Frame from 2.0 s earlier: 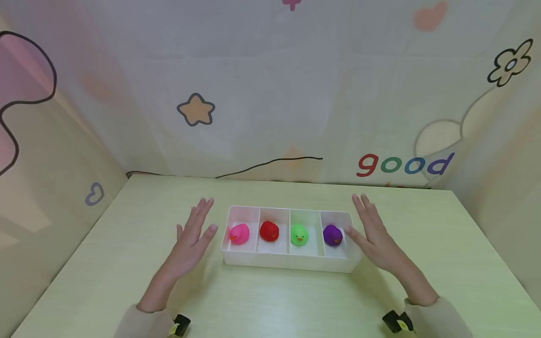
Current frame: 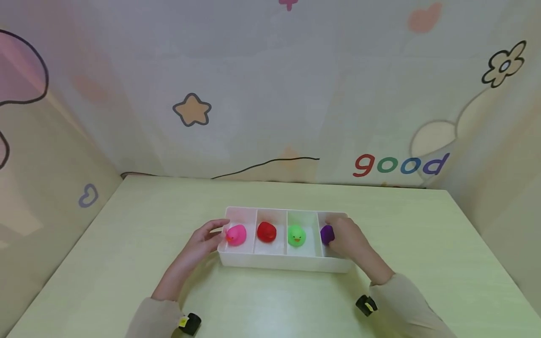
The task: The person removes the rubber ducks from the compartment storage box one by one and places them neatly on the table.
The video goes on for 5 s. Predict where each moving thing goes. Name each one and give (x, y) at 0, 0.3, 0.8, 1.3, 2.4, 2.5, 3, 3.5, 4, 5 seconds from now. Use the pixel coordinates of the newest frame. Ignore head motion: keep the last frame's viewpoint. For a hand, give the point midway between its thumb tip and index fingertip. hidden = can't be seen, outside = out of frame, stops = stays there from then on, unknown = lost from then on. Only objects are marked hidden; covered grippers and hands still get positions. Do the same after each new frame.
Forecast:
purple rubber duck: (328, 235) (327, 236) (327, 228) (336, 225) (372, 274) (369, 276) (354, 286) stops
right hand: (329, 231) (333, 234) (327, 230) (335, 223) (367, 270) (365, 272) (352, 282) (349, 284) (351, 284) (313, 233)

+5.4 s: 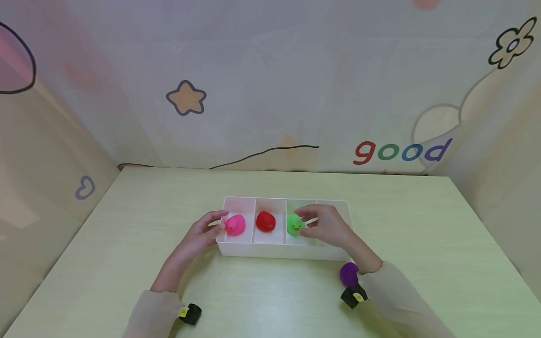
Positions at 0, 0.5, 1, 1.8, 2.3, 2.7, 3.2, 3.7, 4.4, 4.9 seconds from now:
green rubber duck: (296, 224) (295, 225) (292, 226) (303, 222) (339, 233) (366, 250) (380, 272) (377, 280) stops
right hand: (298, 219) (295, 220) (300, 226) (303, 219) (337, 232) (362, 247) (374, 267) (372, 274) (371, 276) (369, 268)

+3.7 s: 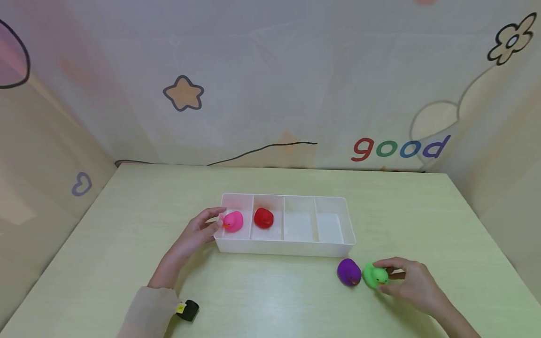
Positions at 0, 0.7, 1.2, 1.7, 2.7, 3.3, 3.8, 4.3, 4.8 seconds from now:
red rubber duck: (264, 219) (264, 219) (264, 219) (264, 219) (264, 219) (263, 219) (260, 220) (261, 221) (282, 217)
right hand: (370, 270) (369, 272) (366, 264) (327, 238) (269, 210) (260, 214) (264, 221) (263, 221) (284, 216)

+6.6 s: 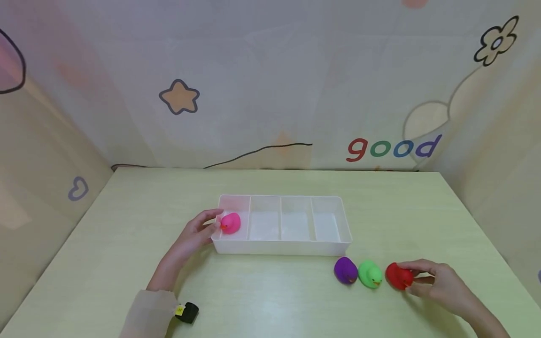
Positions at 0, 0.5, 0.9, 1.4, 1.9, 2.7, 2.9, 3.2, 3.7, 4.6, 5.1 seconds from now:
pink rubber duck: (230, 223) (230, 223) (230, 223) (230, 223) (230, 223) (230, 223) (230, 223) (230, 223) (224, 221) (229, 208) (262, 205)
right hand: (395, 270) (392, 270) (391, 270) (393, 258) (342, 230) (252, 206) (242, 205) (232, 208) (230, 221) (237, 211) (265, 204)

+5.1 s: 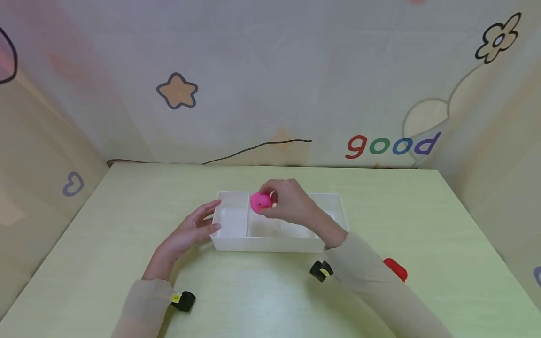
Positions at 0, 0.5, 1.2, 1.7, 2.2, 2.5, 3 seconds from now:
pink rubber duck: (261, 202) (312, 217) (382, 243) (421, 255) (418, 273) (419, 275) hidden
right hand: (264, 202) (311, 214) (379, 239) (415, 251) (413, 266) (413, 269) unknown

